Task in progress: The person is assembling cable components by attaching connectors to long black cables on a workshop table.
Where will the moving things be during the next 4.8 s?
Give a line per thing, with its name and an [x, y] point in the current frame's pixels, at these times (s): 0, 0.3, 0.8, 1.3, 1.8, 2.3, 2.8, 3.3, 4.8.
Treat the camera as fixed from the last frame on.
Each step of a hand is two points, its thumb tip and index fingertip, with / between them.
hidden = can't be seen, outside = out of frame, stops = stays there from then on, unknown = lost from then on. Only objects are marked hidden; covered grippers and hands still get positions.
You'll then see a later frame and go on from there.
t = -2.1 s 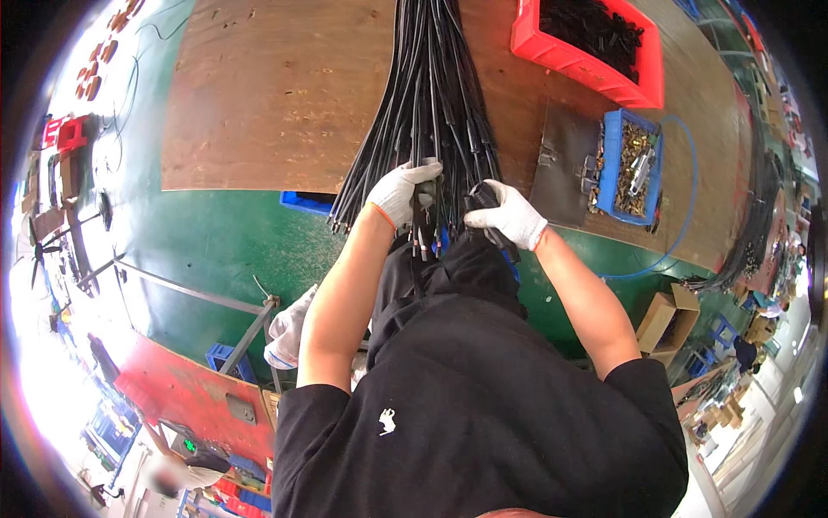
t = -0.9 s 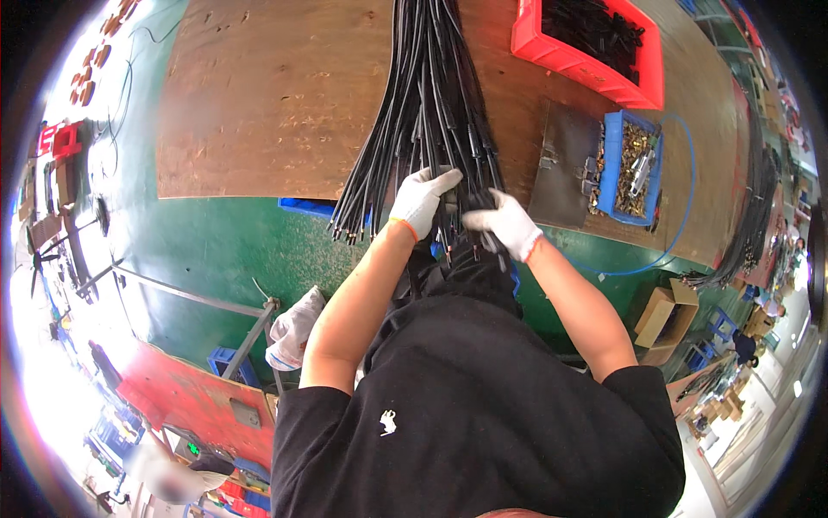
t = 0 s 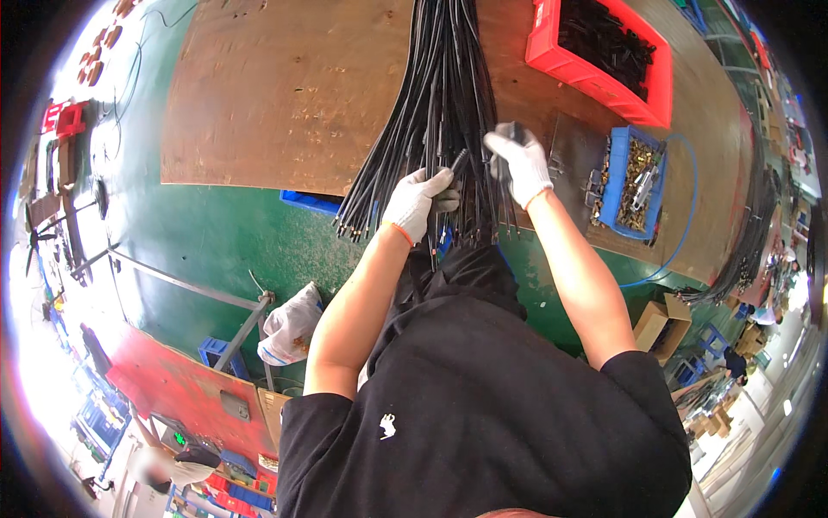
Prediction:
bundle of long black cables: [437, 123] [441, 123] [440, 131] [443, 129] [436, 111] [436, 105] [441, 122] [441, 133] [446, 118]
handful of black rubber sleeves: [507, 142] [482, 163] [488, 248] [495, 257] [450, 132] [462, 146] [489, 209] [506, 259] [485, 153]
left hand: [455, 171]/[456, 176] [449, 165]/[458, 173] [451, 176]/[454, 179] [462, 179]/[463, 180] [412, 165]/[423, 180] [454, 173]/[452, 176] [453, 177]/[456, 188] [462, 170]/[465, 181] [399, 177]/[373, 146]
right hand: [493, 139]/[502, 136] [469, 169]/[474, 161] [480, 266]/[476, 240] [485, 275]/[479, 254] [437, 144]/[448, 134] [444, 148]/[462, 142] [475, 226]/[476, 203] [493, 278]/[491, 254] [470, 157]/[482, 148]

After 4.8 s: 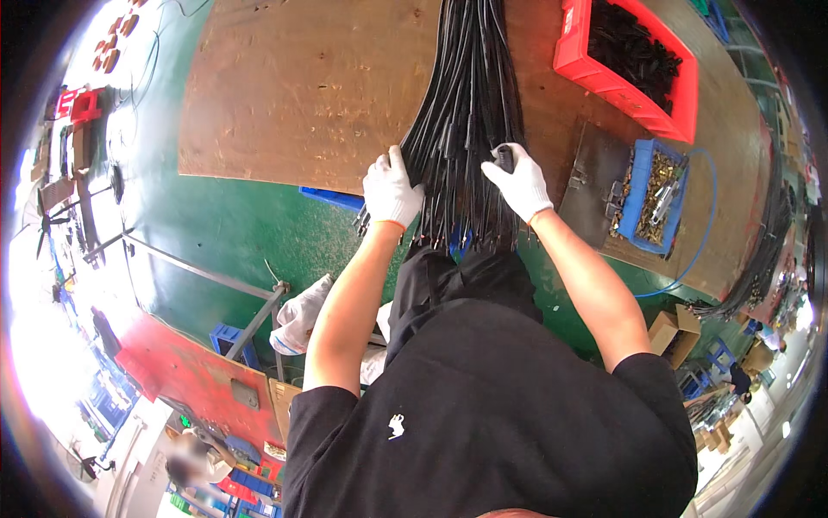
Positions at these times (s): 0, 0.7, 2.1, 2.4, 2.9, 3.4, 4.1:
bundle of long black cables: [466, 123] [458, 112] [459, 128] [461, 133] [462, 139] [466, 143] [460, 129]
handful of black rubber sleeves: [505, 159] [506, 181] [454, 192] [467, 214] [490, 239] [493, 270] [464, 215]
left hand: [418, 181]/[392, 150] [414, 170]/[416, 169] [441, 175]/[449, 176] [450, 180]/[453, 176] [456, 185]/[461, 178] [467, 182]/[469, 175] [445, 184]/[448, 177]
right hand: [489, 164]/[501, 154] [504, 176]/[495, 172] [442, 202]/[449, 188] [467, 206]/[461, 196] [481, 251]/[476, 234] [482, 292]/[481, 269] [453, 228]/[459, 213]

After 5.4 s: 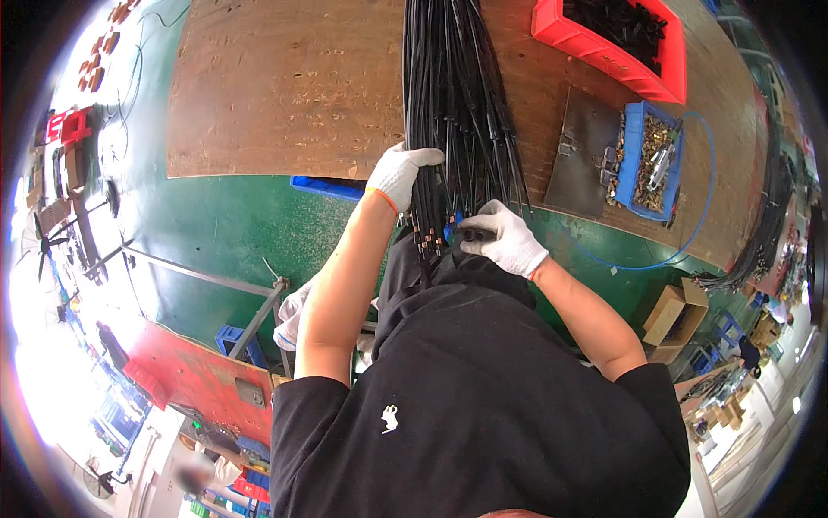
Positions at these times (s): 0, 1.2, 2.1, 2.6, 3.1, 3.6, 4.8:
bundle of long black cables: [448, 110] [435, 88] [448, 107] [450, 110] [432, 89] [430, 70] [405, 56]
handful of black rubber sleeves: [477, 234] [438, 121] [469, 231] [474, 248] hidden hidden hidden
left hand: [443, 154]/[445, 148] [415, 146]/[418, 147] [442, 156]/[445, 148] [448, 156]/[449, 145] [413, 155]/[414, 148] [396, 159]/[393, 153] [385, 178]/[381, 165]
right hand: [473, 246]/[463, 222] [447, 129]/[428, 123] [464, 245]/[458, 224] [469, 264]/[465, 239] [423, 132]/[438, 122] [508, 114]/[506, 117] [593, 19]/outside

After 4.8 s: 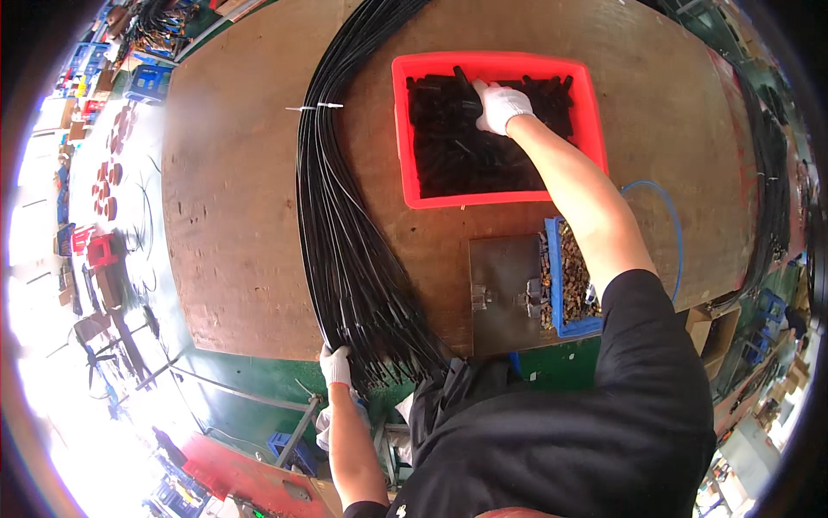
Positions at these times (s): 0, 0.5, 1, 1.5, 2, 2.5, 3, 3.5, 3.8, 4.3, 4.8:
bundle of long black cables: [339, 233] [340, 233] [342, 229] [350, 264] [348, 299] [357, 314] [351, 299] [332, 289] [341, 291] [351, 303] [352, 312]
handful of black rubber sleeves: [470, 93] [493, 115] [505, 116] [420, 275] [387, 378] [400, 403] [369, 341] [359, 314] [361, 324] [387, 366] [398, 398]
left hand: [349, 349]/[345, 337] [349, 348]/[345, 335] [348, 345]/[346, 335] [345, 348]/[350, 350] [350, 351]/[357, 345] [362, 350]/[364, 341] [352, 345]/[356, 340] [339, 347]/[344, 347] [350, 347]/[357, 345] stops
right hand: [487, 126]/[481, 87] [495, 142]/[493, 128] [496, 139]/[495, 127] [413, 296]/[407, 282] [382, 395]/[379, 382] [394, 421]/[392, 404] [362, 359]/[366, 343] [350, 311]/[351, 298] [352, 334]/[355, 321] [381, 383]/[381, 365] [397, 418]/[395, 400]

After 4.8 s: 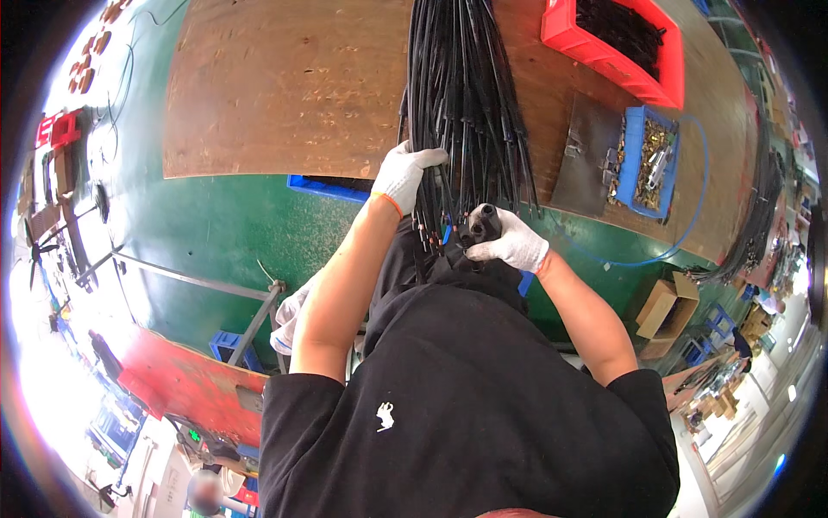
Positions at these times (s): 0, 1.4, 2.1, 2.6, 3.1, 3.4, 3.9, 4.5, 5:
bundle of long black cables: [455, 106] [451, 89] [449, 101] [455, 111] [457, 113] [457, 107] [448, 98] [448, 87] [449, 79]
handful of black rubber sleeves: [483, 227] [441, 163] [474, 160] [466, 222] [477, 245] [476, 229] [427, 122] [435, 99] [438, 90]
left hand: [446, 154]/[446, 150] [429, 144]/[431, 152] [421, 146]/[428, 149] [435, 154]/[436, 149] [443, 154]/[443, 150] [447, 156]/[447, 151] [408, 148]/[409, 146] [411, 177]/[409, 157] [406, 166]/[403, 160]
right hand: [474, 256]/[475, 231] [447, 181]/[449, 164] [457, 165]/[456, 157] [459, 244]/[451, 229] [469, 269]/[462, 257] [462, 239]/[458, 237] [412, 136]/[412, 137] [412, 109]/[419, 115] [422, 112]/[427, 111]

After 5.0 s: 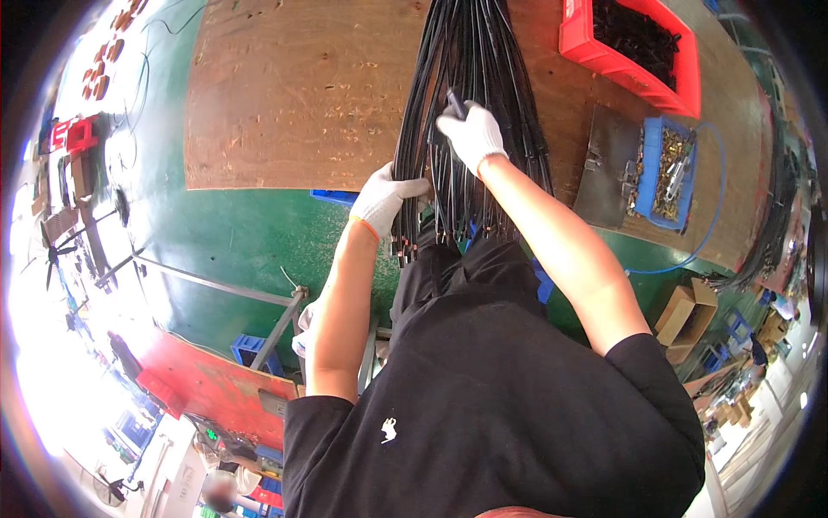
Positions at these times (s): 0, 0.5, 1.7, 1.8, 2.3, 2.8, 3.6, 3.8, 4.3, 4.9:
bundle of long black cables: [466, 97] [467, 116] [473, 135] [472, 135] [468, 126] [460, 111] [471, 130] [474, 132] [476, 129] [468, 118]
handful of black rubber sleeves: [455, 106] [449, 174] [495, 262] [494, 262] [471, 173] [474, 144] [490, 217] [491, 242] hidden hidden
left hand: [427, 185]/[424, 179] [433, 170]/[439, 174] [463, 182]/[462, 179] [464, 182]/[462, 179] [448, 175]/[448, 178] [438, 171]/[443, 181] [452, 179]/[453, 175] [457, 179]/[459, 176] [463, 178]/[462, 178] [434, 166]/[438, 177]
right hand: [440, 129]/[445, 128] [445, 190]/[444, 172] [492, 281]/[488, 269] [491, 279]/[487, 269] [456, 179]/[463, 178] [470, 119]/[463, 116] [482, 224]/[483, 206] [489, 250]/[491, 233] [490, 268]/[496, 255] [448, 146]/[457, 145]

